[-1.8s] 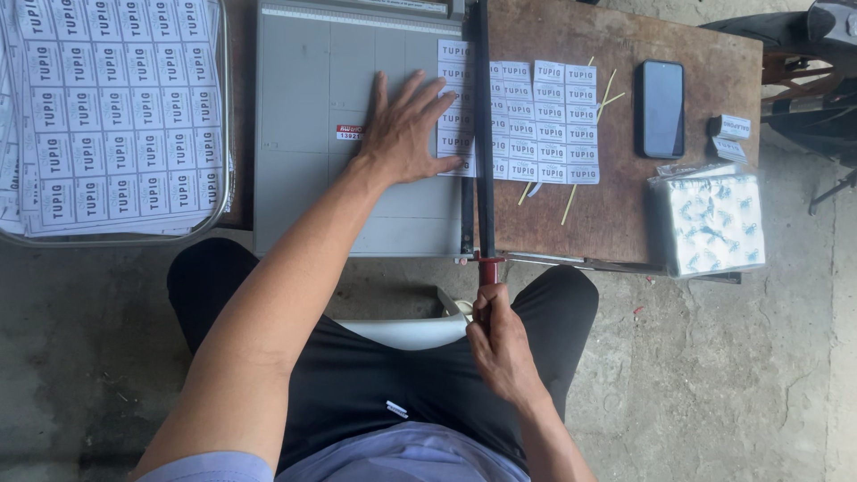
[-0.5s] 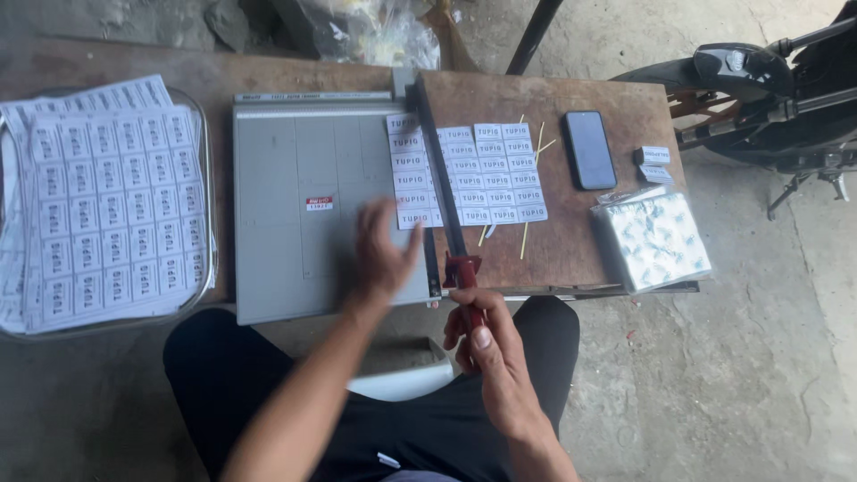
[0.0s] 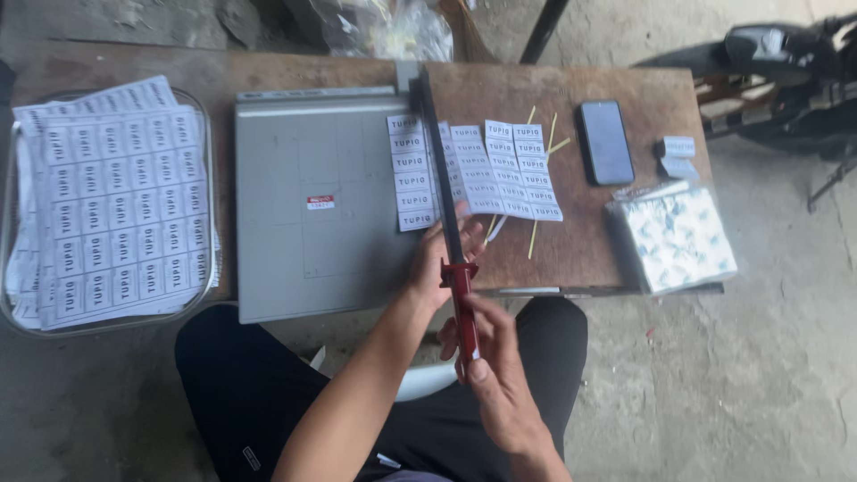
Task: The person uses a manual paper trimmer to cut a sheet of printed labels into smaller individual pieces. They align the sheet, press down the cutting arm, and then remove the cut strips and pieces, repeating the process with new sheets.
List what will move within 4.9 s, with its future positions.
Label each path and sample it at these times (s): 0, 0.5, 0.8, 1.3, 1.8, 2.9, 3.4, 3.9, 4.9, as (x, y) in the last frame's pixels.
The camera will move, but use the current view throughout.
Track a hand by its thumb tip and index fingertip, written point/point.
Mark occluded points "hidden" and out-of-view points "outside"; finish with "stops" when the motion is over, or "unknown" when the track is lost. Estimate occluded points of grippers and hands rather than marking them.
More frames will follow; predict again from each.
trimmer cutting arm with red handle: (451, 228) (444, 227) (444, 227) (444, 227) (429, 203) (434, 209) (424, 207) (411, 215) (451, 204)
sheet of printed TUPIG labels: (475, 171) (377, 270) (371, 230) (376, 197) (384, 179) (378, 172) (377, 172) (375, 178) (363, 178)
thin yellow and white paper strips: (533, 181) (515, 164) (531, 162) (549, 194) stops
left hand: (453, 219)/(461, 201) (321, 265)/(312, 259) (310, 204)/(304, 194) (369, 244)/(333, 186) (374, 233)/(345, 171) (371, 225)/(340, 163) (373, 229)/(343, 163) (374, 234)/(342, 163) (366, 222)/(336, 165)
right hand: (480, 359)/(473, 302) (500, 215)/(526, 183) (499, 212)/(505, 187) (515, 327)/(515, 266) (453, 302)/(451, 277) (453, 325)/(456, 296) (449, 322)/(450, 298) (463, 317)/(450, 299) (495, 284)/(503, 253)

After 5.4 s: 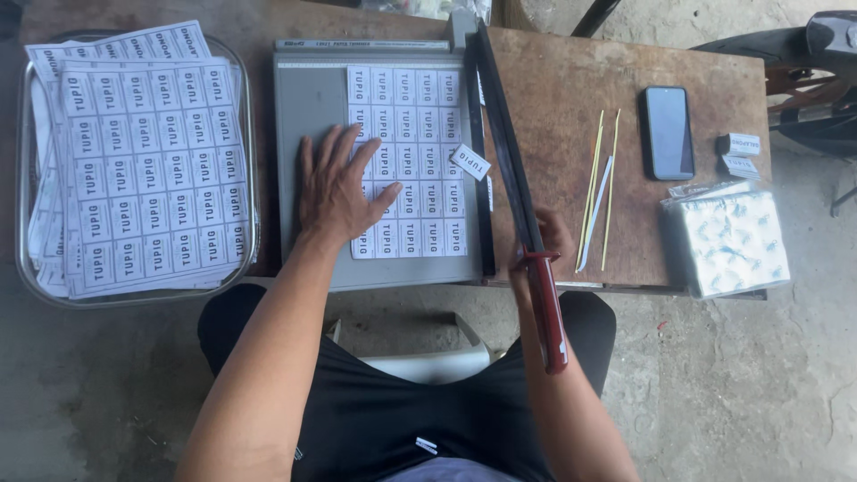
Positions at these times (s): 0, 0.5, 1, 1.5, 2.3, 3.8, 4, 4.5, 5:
sheet of printed TUPIG labels: (407, 162) (407, 162) (406, 163) (406, 165) (406, 164) (443, 146) stops
bunch of cut labels: (471, 163) (505, 186) (530, 176) (529, 193) (517, 158) (533, 195) stops
left hand: (399, 189)/(374, 140) (395, 188)/(375, 139) (391, 188)/(373, 141) (393, 191)/(373, 141) (389, 193)/(377, 139) (434, 193)/(411, 125) stops
right hand: (518, 209)/(524, 207) (496, 213)/(496, 188) (484, 173)/(497, 157) (483, 127)/(495, 75) (508, 170)/(523, 132) (517, 322)/(515, 304) (517, 322)/(515, 304) (515, 332)/(515, 311) (519, 323)/(520, 308)

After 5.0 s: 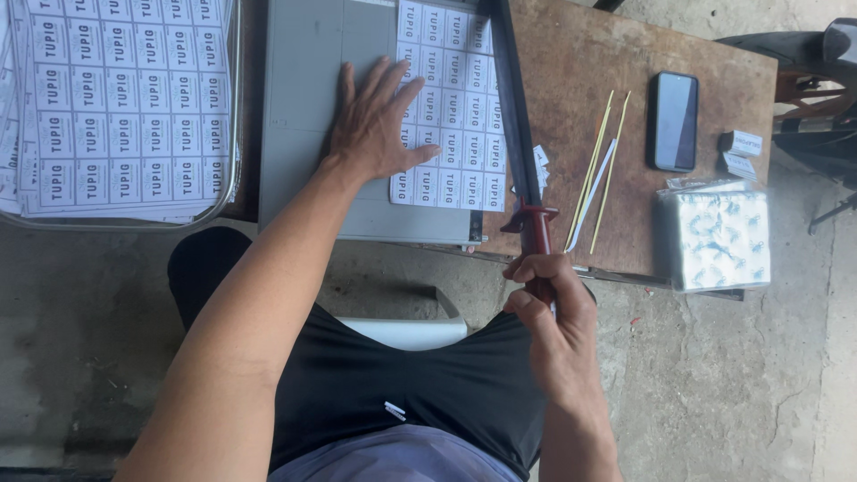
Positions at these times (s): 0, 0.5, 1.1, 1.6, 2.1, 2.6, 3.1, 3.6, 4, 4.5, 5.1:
trimmer cutting arm with red handle: (524, 163) (522, 164) (509, 167) (505, 167) (491, 175) (517, 177) stops
sheet of printed TUPIG labels: (449, 107) (448, 110) (446, 110) (443, 108) (440, 110) (432, 108) (435, 114) (439, 115) (443, 120) (432, 121) (432, 120)
bunch of cut labels: hidden hidden hidden hidden hidden (490, 147) (482, 174) (512, 135) (503, 144) (538, 161) (551, 132)
left hand: (433, 158)/(417, 83) (432, 159)/(416, 83) (433, 167)/(420, 85) (437, 169)/(421, 85) (435, 169)/(420, 87) (437, 145)/(415, 85) (436, 135)/(412, 83) (438, 136)/(418, 85) (436, 138)/(421, 85) (430, 139)/(416, 90) (429, 141)/(415, 81)
right hand: (516, 295)/(518, 280) (513, 302)/(514, 285) (505, 306)/(507, 287) (502, 307)/(504, 287) (483, 313)/(478, 293) (538, 248)/(545, 221) (483, 191)/(499, 193) (534, 183)/(552, 161) (503, 150)/(503, 139) (506, 169)/(527, 114) (561, 150)/(561, 121)

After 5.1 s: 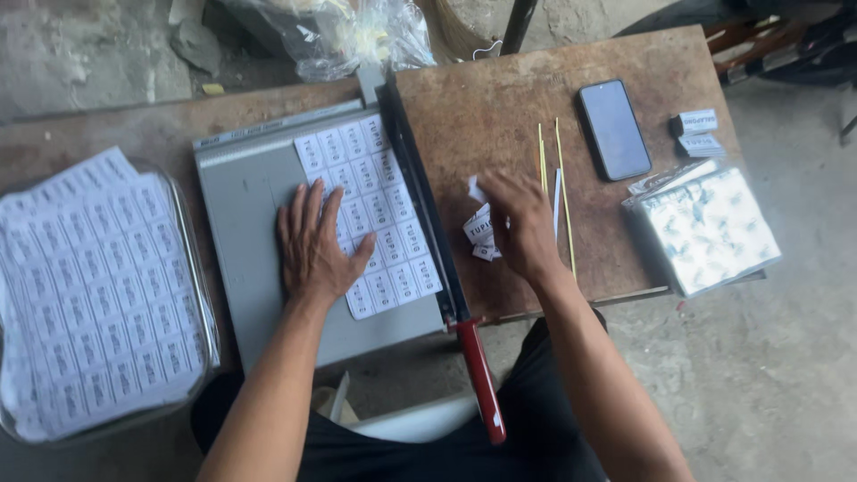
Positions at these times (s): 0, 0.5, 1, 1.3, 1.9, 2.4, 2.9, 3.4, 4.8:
trimmer cutting arm with red handle: (445, 265) (452, 242) (446, 252) (446, 252) (446, 249) (444, 244) (442, 248) (432, 251) (443, 255)
sheet of printed TUPIG labels: (368, 216) (382, 207) (403, 195) (402, 194) (401, 190) (400, 190) (398, 189) (396, 190) (391, 195)
left hand: (372, 236)/(340, 189) (389, 241)/(352, 178) (409, 229)/(377, 167) (410, 231)/(377, 169) (412, 229)/(379, 166) (410, 230)/(377, 165) (411, 241)/(379, 169) (415, 242)/(377, 167) (414, 230)/(377, 173)
right hand: (494, 203)/(482, 178) (473, 321)/(450, 307) (465, 397)/(460, 358) (470, 393)/(466, 357) (477, 382)/(465, 353) (478, 382)/(468, 355) (480, 380)/(468, 353) (477, 375)/(466, 348) (531, 342)/(513, 300)

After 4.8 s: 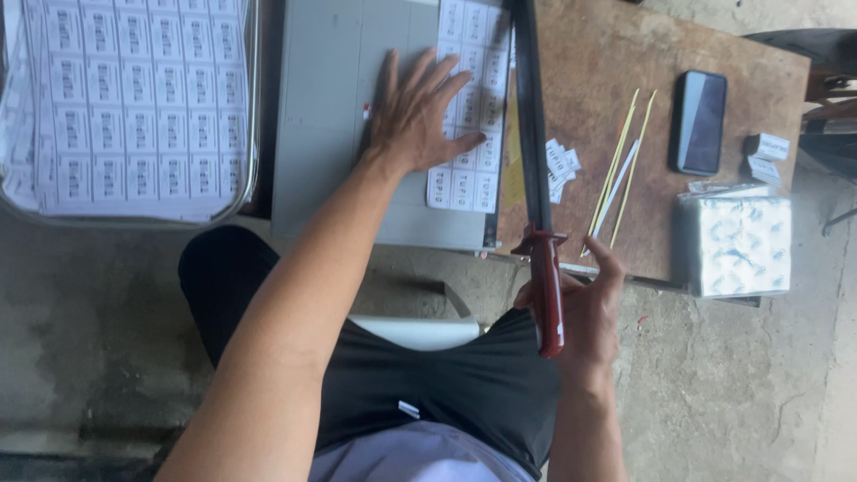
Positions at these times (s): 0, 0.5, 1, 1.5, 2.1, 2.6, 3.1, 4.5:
trimmer cutting arm with red handle: (536, 181) (536, 181) (536, 181) (536, 181) (536, 181) (536, 181) (595, 162) (551, 163)
sheet of printed TUPIG labels: (470, 107) (468, 106) (467, 113) (466, 121) (457, 112) (468, 106) (497, 106) (498, 96)
bunch of cut labels: (512, 147) (512, 147) (497, 136) (555, 140) (524, 121) (561, 121) hidden hidden
left hand: (481, 152)/(462, 78) (478, 122)/(459, 66) (462, 127)/(460, 73) (459, 125)/(459, 77) (451, 122)/(448, 71) (460, 123)/(457, 52) (477, 152)/(477, 78) (480, 160)/(479, 76)
right hand: (604, 290)/(587, 248) (502, 198)/(507, 204) (498, 145)/(515, 133) (529, 146)/(549, 98) (527, 92)/(534, 40) (588, 220)/(605, 182) (601, 289)/(571, 239) (541, 304)/(550, 255)

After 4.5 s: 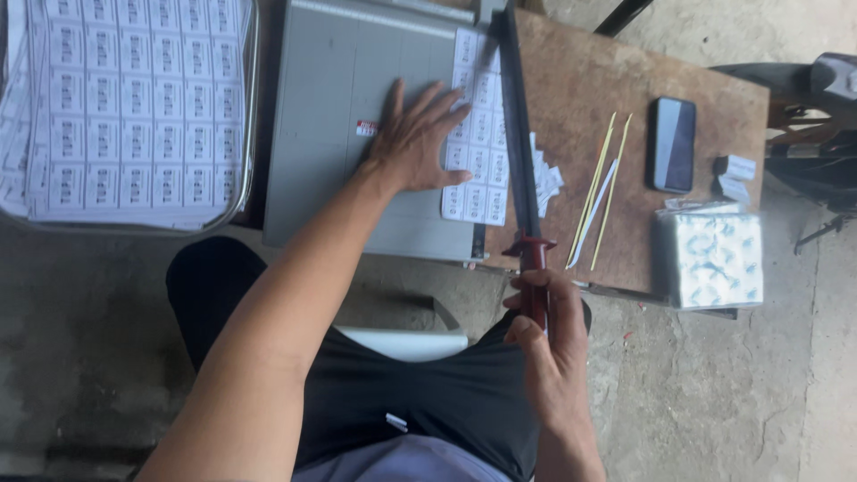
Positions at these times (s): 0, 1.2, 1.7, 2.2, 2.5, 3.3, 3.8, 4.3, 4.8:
trimmer cutting arm with red handle: (525, 190) (495, 186) (521, 190) (521, 190) (521, 190) (521, 190) (521, 190) (521, 190) (533, 180)
sheet of printed TUPIG labels: (479, 127) (472, 128) (455, 134) (455, 133) (456, 133) (452, 136) (453, 137) (462, 140) (487, 129)
bunch of cut labels: hidden hidden (495, 157) (477, 184) (475, 164) (511, 146) (511, 146) (532, 145) hidden
left hand: (464, 187)/(462, 109) (469, 192)/(467, 111) (466, 159)/(450, 119) (463, 150)/(449, 113) (460, 158)/(447, 115) (456, 155)/(446, 115) (447, 156)/(445, 118) (454, 155)/(456, 107) (473, 169)/(474, 107)
right hand: (521, 324)/(529, 277) (473, 329)/(468, 295) (535, 255)/(553, 228) (481, 200)/(491, 201) (486, 167)/(504, 162) (488, 132)/(490, 101) (517, 104)/(517, 73) (596, 237)/(602, 211) (531, 288)/(529, 250)

